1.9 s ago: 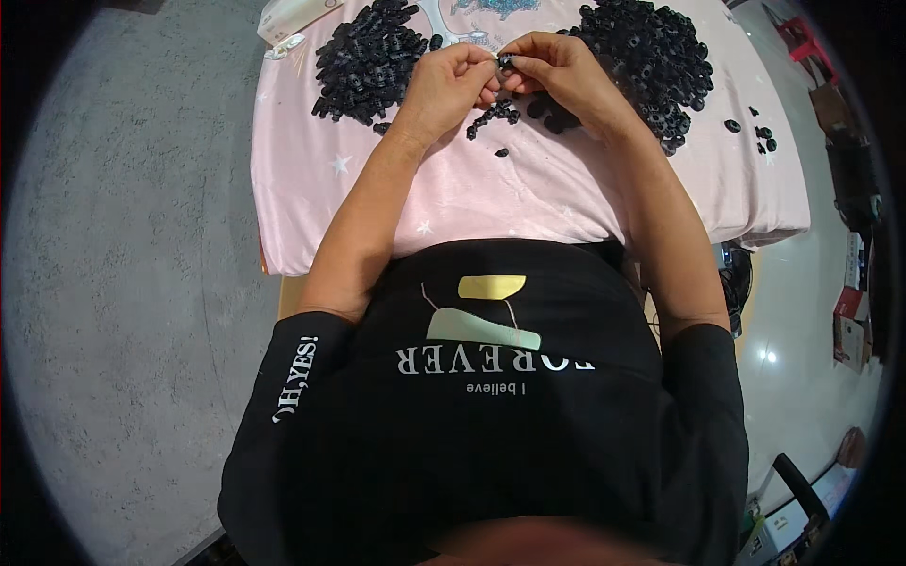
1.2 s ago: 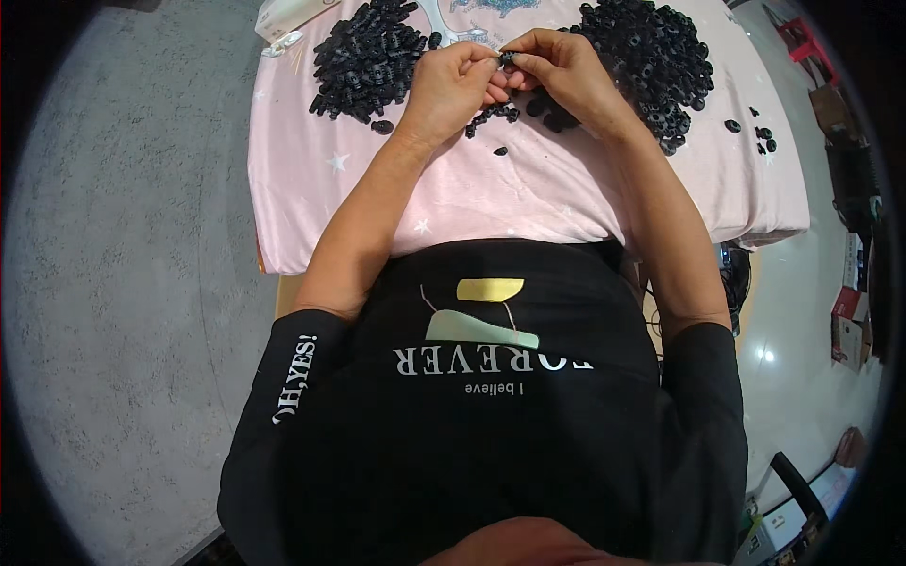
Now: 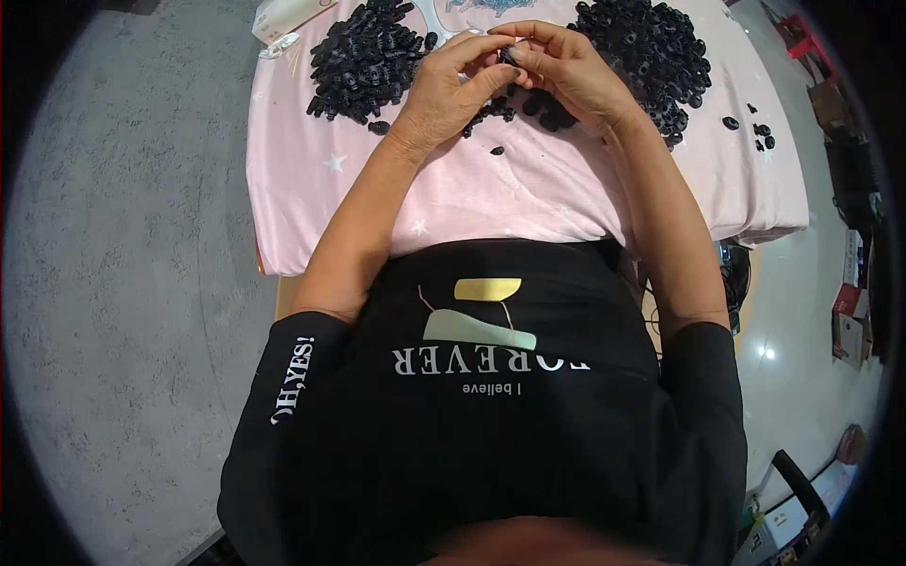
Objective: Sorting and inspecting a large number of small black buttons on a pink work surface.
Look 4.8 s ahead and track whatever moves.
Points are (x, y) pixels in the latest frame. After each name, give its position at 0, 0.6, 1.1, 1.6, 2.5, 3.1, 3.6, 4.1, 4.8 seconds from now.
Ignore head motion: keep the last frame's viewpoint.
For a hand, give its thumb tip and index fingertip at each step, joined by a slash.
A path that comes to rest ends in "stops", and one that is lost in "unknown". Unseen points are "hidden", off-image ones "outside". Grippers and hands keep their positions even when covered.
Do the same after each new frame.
left hand: (515, 73)/(516, 45) (511, 63)/(507, 44) (384, 41)/(370, 35) (452, 55)/(460, 46) (468, 70)/(474, 60) (472, 74)/(470, 67) (474, 74)/(470, 66) (475, 73)/(474, 65) (475, 55)/(477, 53)
right hand: (513, 50)/(495, 32) (512, 52)/(493, 37) (537, 29)/(526, 22) (550, 21)/(537, 15) (522, 57)/(527, 47) (526, 57)/(520, 45) (514, 43)/(498, 30) (516, 41)/(495, 29) (507, 53)/(498, 52)

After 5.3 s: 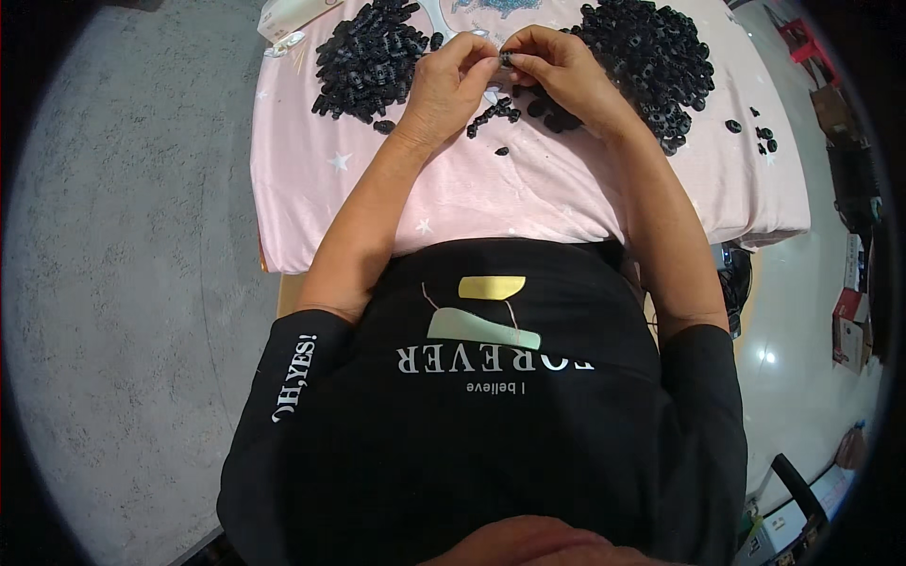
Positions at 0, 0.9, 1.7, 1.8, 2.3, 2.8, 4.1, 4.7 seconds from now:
black oval button: (507, 59) (529, 28) (531, 28) (531, 28) (530, 28) (523, 35) (511, 46) (505, 55)
small black button insert: hidden (516, 52) (516, 52) (514, 54) (505, 64) (502, 64) (494, 49) (498, 56)
left hand: (494, 64)/(493, 58) (479, 64)/(478, 41) (495, 65)/(504, 46) (504, 69)/(516, 48) (500, 68)/(502, 61) (501, 70)/(501, 58) (487, 49)/(492, 41) (493, 55)/(496, 49)
right hand: (512, 56)/(502, 54) (534, 32)/(524, 26) (538, 30)/(528, 24) (537, 30)/(527, 24) (535, 31)/(526, 25) (529, 35)/(519, 29) (522, 44)/(510, 41) (515, 52)/(504, 50)

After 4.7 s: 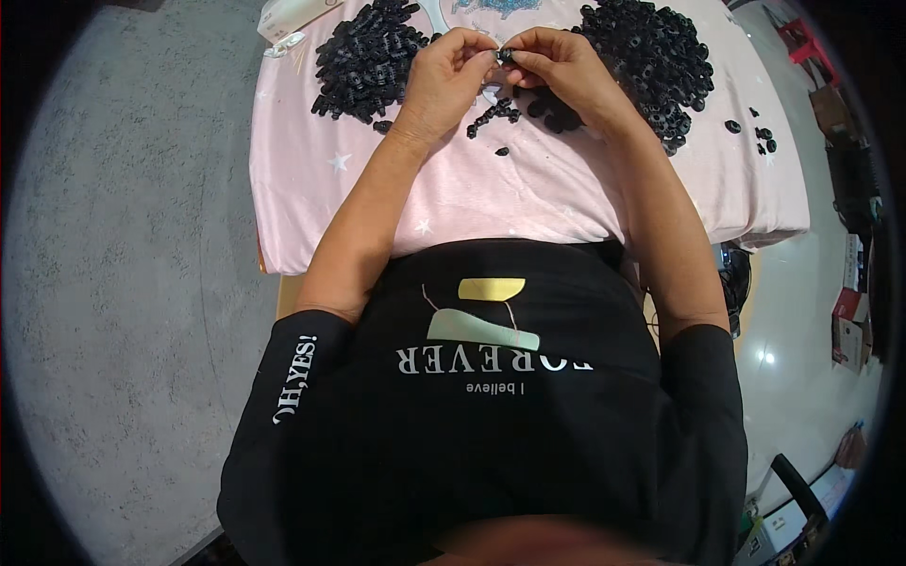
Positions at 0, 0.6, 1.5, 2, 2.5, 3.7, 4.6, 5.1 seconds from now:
left hand: (493, 55)/(496, 50) (492, 55)/(496, 51) (492, 59)/(502, 61) (493, 68)/(501, 85) (494, 70)/(502, 88) (495, 62)/(498, 81) (494, 58)/(501, 78) (500, 65)/(500, 86)

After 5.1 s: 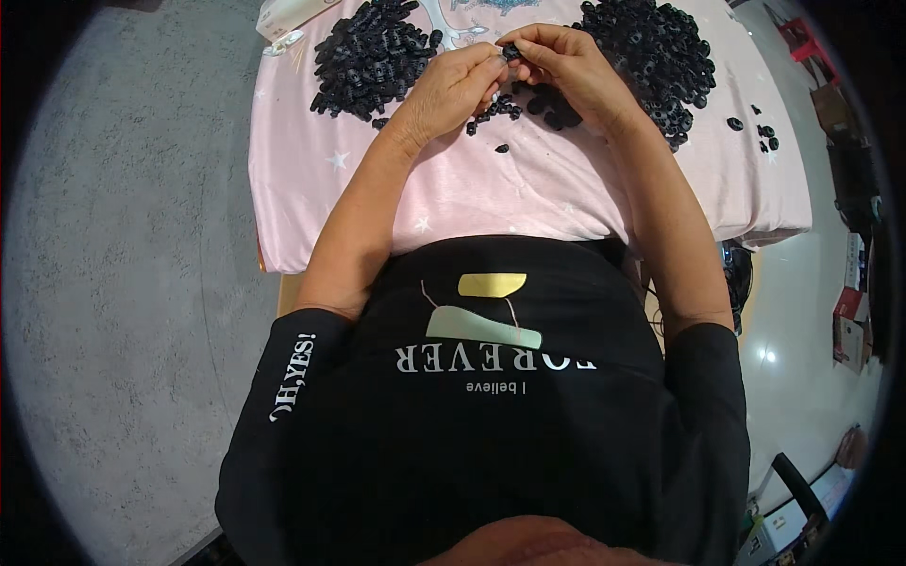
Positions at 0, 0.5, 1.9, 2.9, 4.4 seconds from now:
black oval button: (511, 52) (510, 51) (509, 53) (510, 53) (463, 24)
left hand: (500, 63)/(500, 84) (496, 60)/(494, 84) (503, 60)/(511, 80) (503, 60)/(521, 44) (467, 38)/(464, 27)
right hand: (517, 42)/(496, 43) (516, 43)/(498, 44) (516, 47)/(502, 47) (517, 44)/(503, 34) (540, 27)/(523, 22)

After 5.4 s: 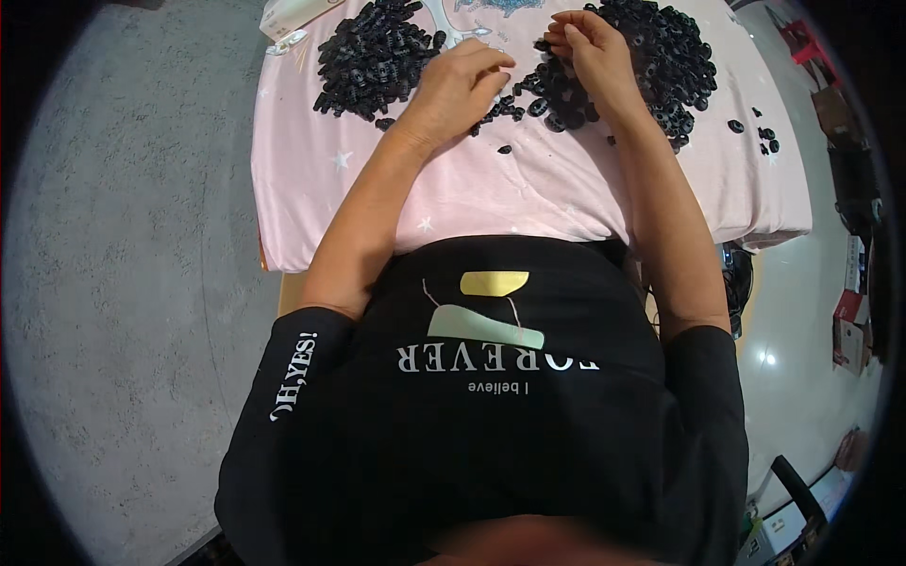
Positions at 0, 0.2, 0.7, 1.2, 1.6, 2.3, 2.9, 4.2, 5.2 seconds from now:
left hand: (503, 75)/(508, 61) (518, 89)/(520, 78) (517, 90)/(508, 82) (495, 68)/(487, 59) (487, 55)/(484, 38) (486, 65)/(482, 53) (488, 68)/(482, 55) (493, 76)/(482, 55) (489, 83)/(479, 58)
right hand: (566, 24)/(552, 20) (561, 26)/(546, 17) (552, 27)/(538, 21) (548, 32)/(537, 19) (535, 55)/(527, 52) (547, 50)/(541, 41) (552, 41)/(542, 31) (554, 31)/(541, 19) (544, 35)/(534, 25)

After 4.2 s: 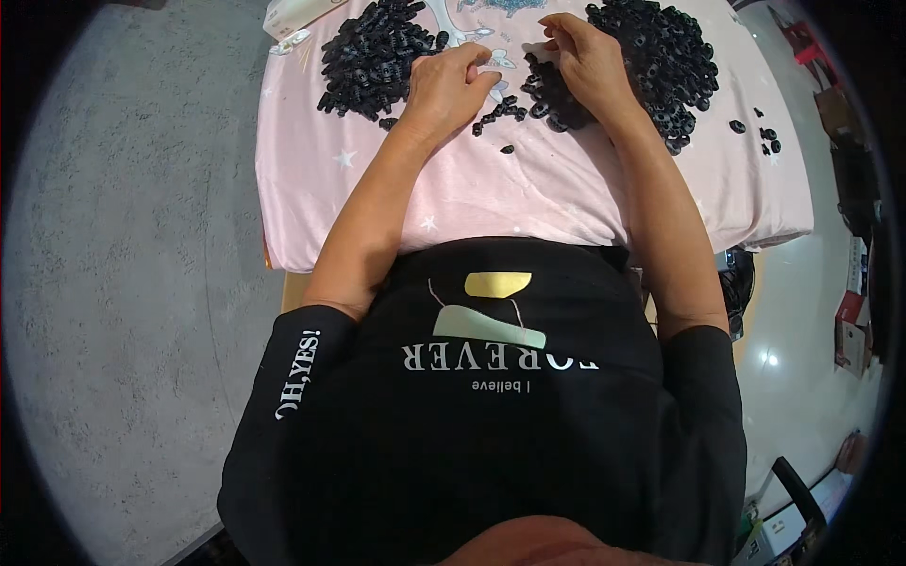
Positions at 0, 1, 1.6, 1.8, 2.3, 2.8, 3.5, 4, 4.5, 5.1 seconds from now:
black oval button: (538, 110) (538, 110) (538, 110) (538, 110) (538, 110) (538, 110) (537, 106) (520, 59) (522, 48) (529, 39)
left hand: (496, 77)/(485, 55) (492, 84)/(482, 59) (489, 93)/(492, 85) (492, 86)/(494, 81) (496, 83)/(503, 72) (503, 84)/(511, 68) (540, 117)/(534, 100) (515, 67)/(520, 60) (490, 52)/(493, 52) (493, 82)/(496, 71)
right hand: (556, 32)/(543, 20) (547, 36)/(537, 26) (575, 22)/(559, 13) (567, 24)/(554, 19) (583, 10)/outside (561, 19)/(550, 11) (552, 19)/(546, 14) (539, 44)/(525, 42) (530, 44)/(517, 38) (542, 35)/(528, 31)

